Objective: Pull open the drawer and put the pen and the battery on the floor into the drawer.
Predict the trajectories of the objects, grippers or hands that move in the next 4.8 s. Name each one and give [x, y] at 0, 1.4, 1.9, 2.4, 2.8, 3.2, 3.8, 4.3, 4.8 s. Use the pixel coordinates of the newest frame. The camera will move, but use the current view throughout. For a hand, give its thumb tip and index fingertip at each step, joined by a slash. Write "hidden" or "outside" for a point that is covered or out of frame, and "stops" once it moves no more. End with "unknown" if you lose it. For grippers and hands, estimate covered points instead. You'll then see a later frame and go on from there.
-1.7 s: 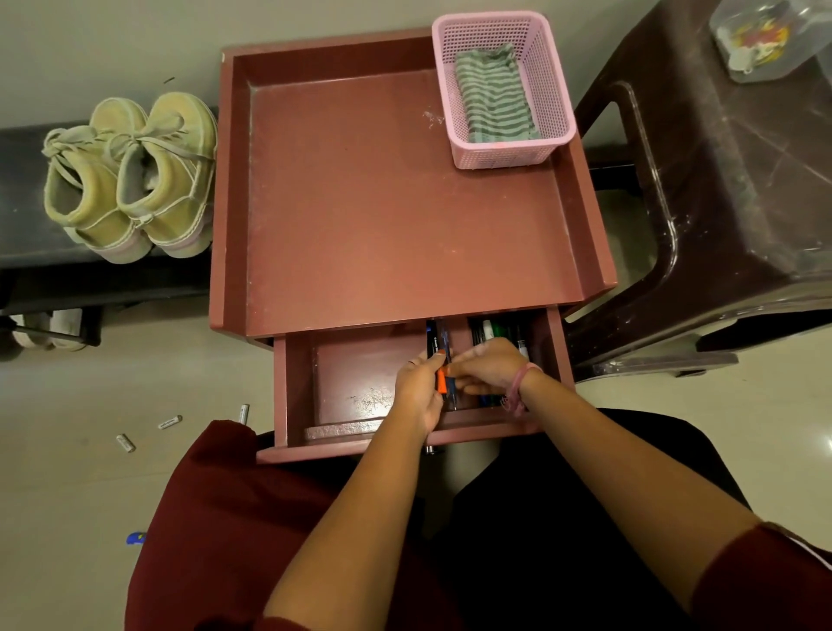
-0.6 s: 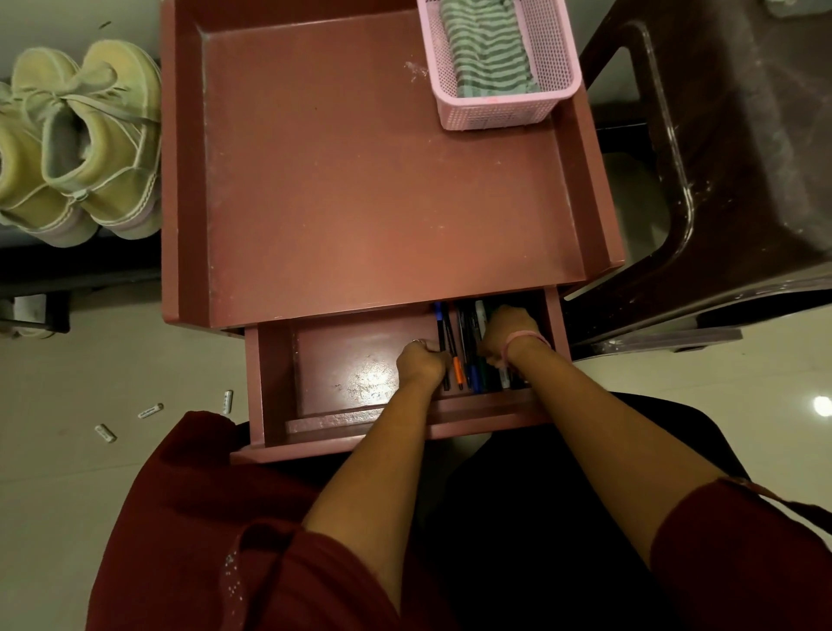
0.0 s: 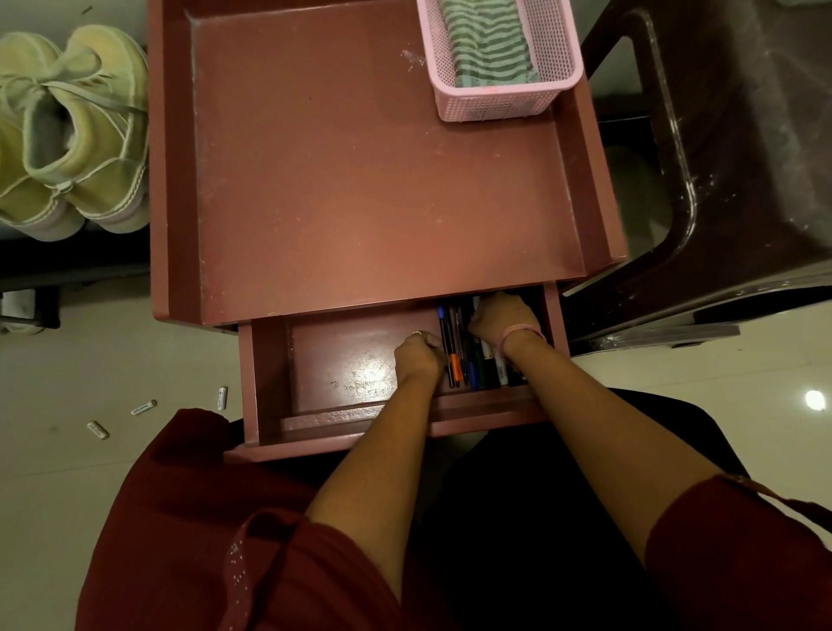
bunch of pens with orange and blue caps: [454, 349] [446, 309] stops
white battery: [222, 398] [222, 398] [222, 398] [221, 401] [205, 395] [190, 389] hidden hidden hidden
white battery: [143, 407] [143, 407] [143, 407] [143, 407] [143, 407] [143, 407] [143, 411] [193, 396] [192, 399]
white battery: hidden hidden [154, 466] [154, 466] [154, 453] [89, 511] hidden hidden [78, 450]
white battery: hidden hidden hidden hidden [107, 570] [107, 570] [145, 570] [94, 546] [52, 454]
left hand: [436, 358]/[439, 348] outside [22, 509]/[40, 512] [130, 488]/[132, 476] [149, 458]/[150, 450] [93, 507]/[95, 508] [171, 570]/[155, 569] [125, 531]/[127, 537] [86, 441]/[88, 446]
right hand: [479, 321]/[484, 327] [87, 431]/[96, 438] [138, 418]/[137, 414] [201, 398]/[202, 402] [213, 398]/[212, 399] [169, 403]/[168, 405] [159, 416]/[143, 412] [184, 400]/[189, 390] [192, 404]/[188, 397]

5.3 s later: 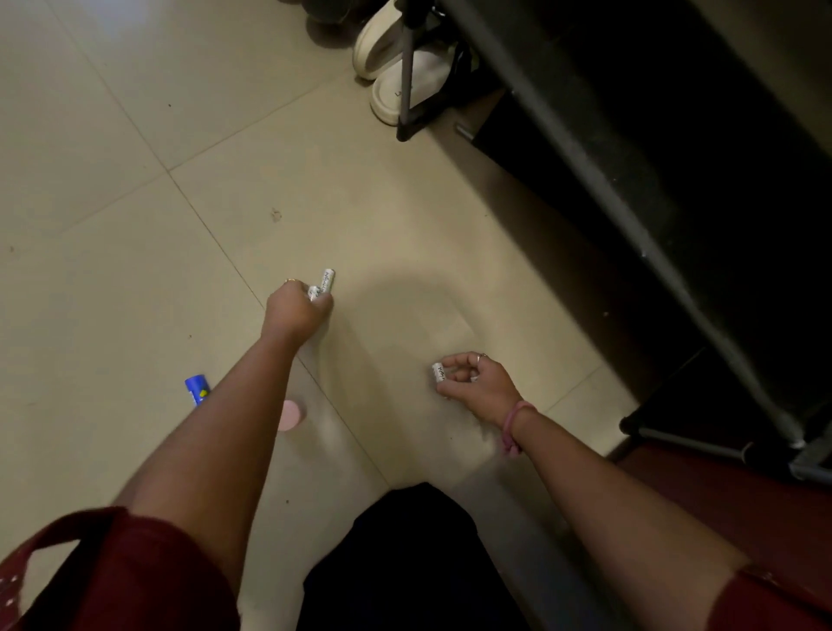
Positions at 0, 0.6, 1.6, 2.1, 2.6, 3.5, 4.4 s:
white battery: hidden [586, 428] hidden hidden outside outside outside
white battery: [439, 373] [566, 391] hidden hidden outside outside outside
white battery: [326, 282] [456, 340] hidden hidden outside outside outside
white battery: [312, 294] [406, 389] hidden hidden outside outside outside
white battery: [316, 293] [434, 385] hidden hidden outside outside outside
left hand: [328, 296]/[320, 306] [454, 364]/[465, 374] unknown
right hand: [437, 384]/[440, 364] [553, 374]/[549, 365] unknown

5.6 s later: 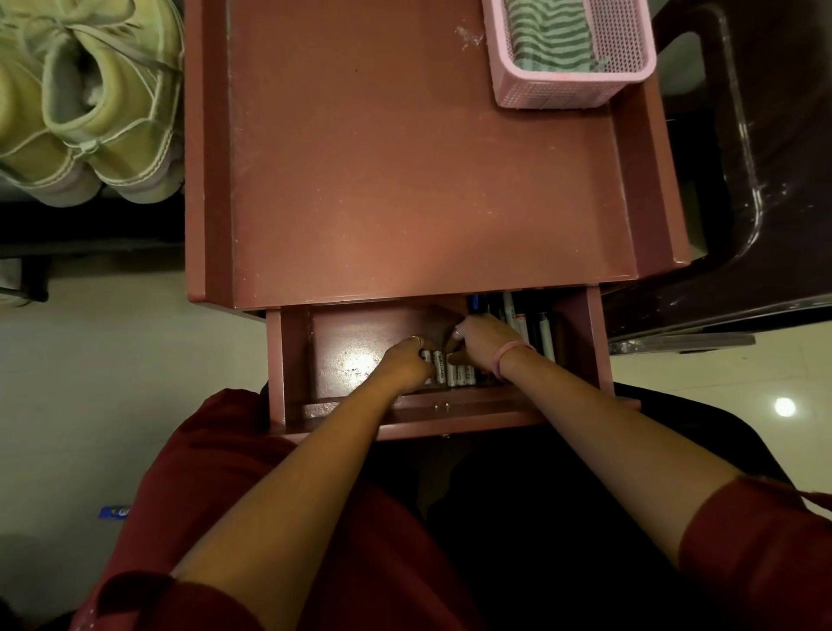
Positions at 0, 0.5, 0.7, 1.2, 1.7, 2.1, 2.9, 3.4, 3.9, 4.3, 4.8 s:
blue and yellow glue stick: [116, 513] [116, 513] [116, 513] [116, 513] [116, 513] [116, 513] [116, 513] [116, 513] [111, 517] [127, 509] [111, 491]
small round pink container: [157, 470] [157, 470] [157, 470] [157, 470] [157, 470] [157, 470] [157, 470] [157, 470] [152, 470] [187, 442] [145, 428]
left hand: [423, 366]/[437, 351] [417, 363]/[435, 354] [417, 365]/[435, 352] [397, 362]/[411, 348] [180, 407]/[192, 373] outside [58, 621]/[59, 604] [130, 546]/[118, 533] [153, 515]/[135, 503] [154, 508]/[157, 506] [133, 498]/[132, 487]
right hand: [457, 355]/[447, 353] [479, 323]/[462, 324] [484, 320]/[469, 319] [485, 338]/[466, 334] [383, 348]/[363, 336] [67, 407]/[52, 402] [91, 490]/[84, 490] [149, 473]/[144, 476] [173, 479]/[157, 480] [200, 445]/[201, 446] [168, 420]/[172, 428]

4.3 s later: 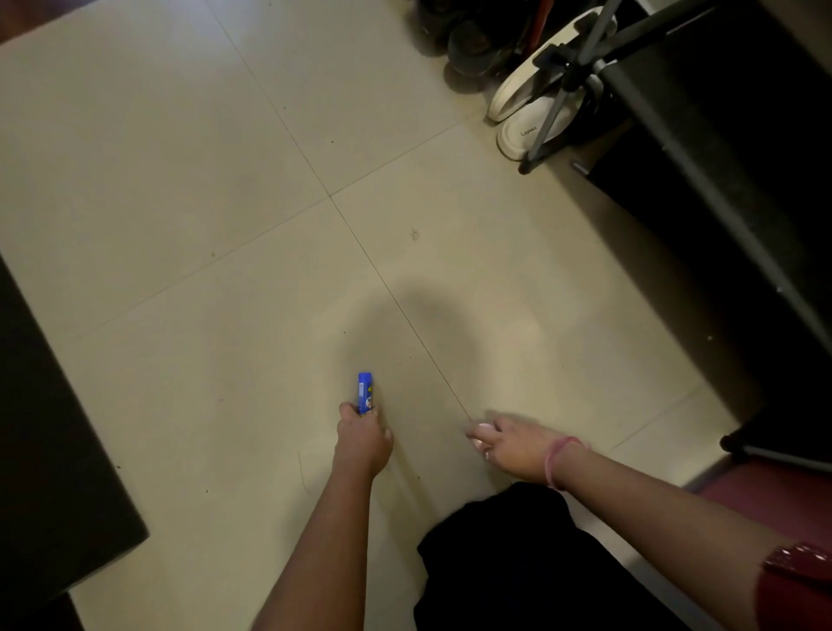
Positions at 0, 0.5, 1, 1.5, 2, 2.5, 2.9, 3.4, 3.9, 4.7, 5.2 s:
blue and yellow glue stick: [365, 396] [419, 406] [696, 511] hidden hidden hidden hidden hidden hidden outside outside
small round pink container: [484, 433] [580, 458] outside hidden hidden hidden outside outside stops
left hand: [380, 425]/[373, 417] [417, 432]/[422, 417] [659, 548]/[628, 502] unknown
right hand: [486, 449]/[468, 435] [585, 466]/[572, 474] outside unknown

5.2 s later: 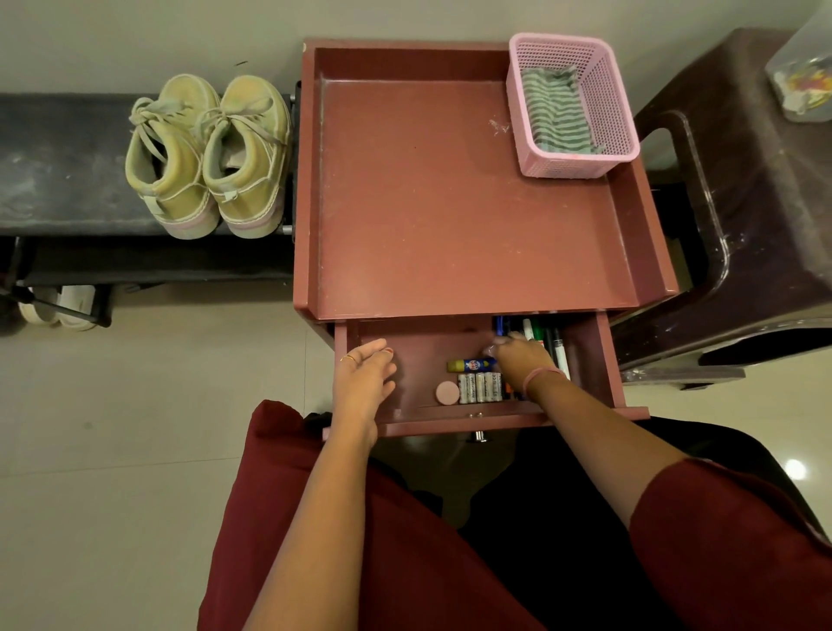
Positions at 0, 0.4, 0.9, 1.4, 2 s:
red-brown drawer: [477, 375] [477, 375] [477, 375] [480, 371] [474, 341]
blue and yellow glue stick: [471, 366] [497, 375] stops
left hand: [386, 349]/[382, 340] [379, 363]/[377, 353] [398, 401]/[402, 407] [409, 414]/[410, 431] [411, 321]/[407, 350]
right hand: [504, 357]/[486, 350] [537, 358]/[525, 353] [583, 426]/[569, 427] [584, 418]/[574, 421] [567, 332]/[558, 353]

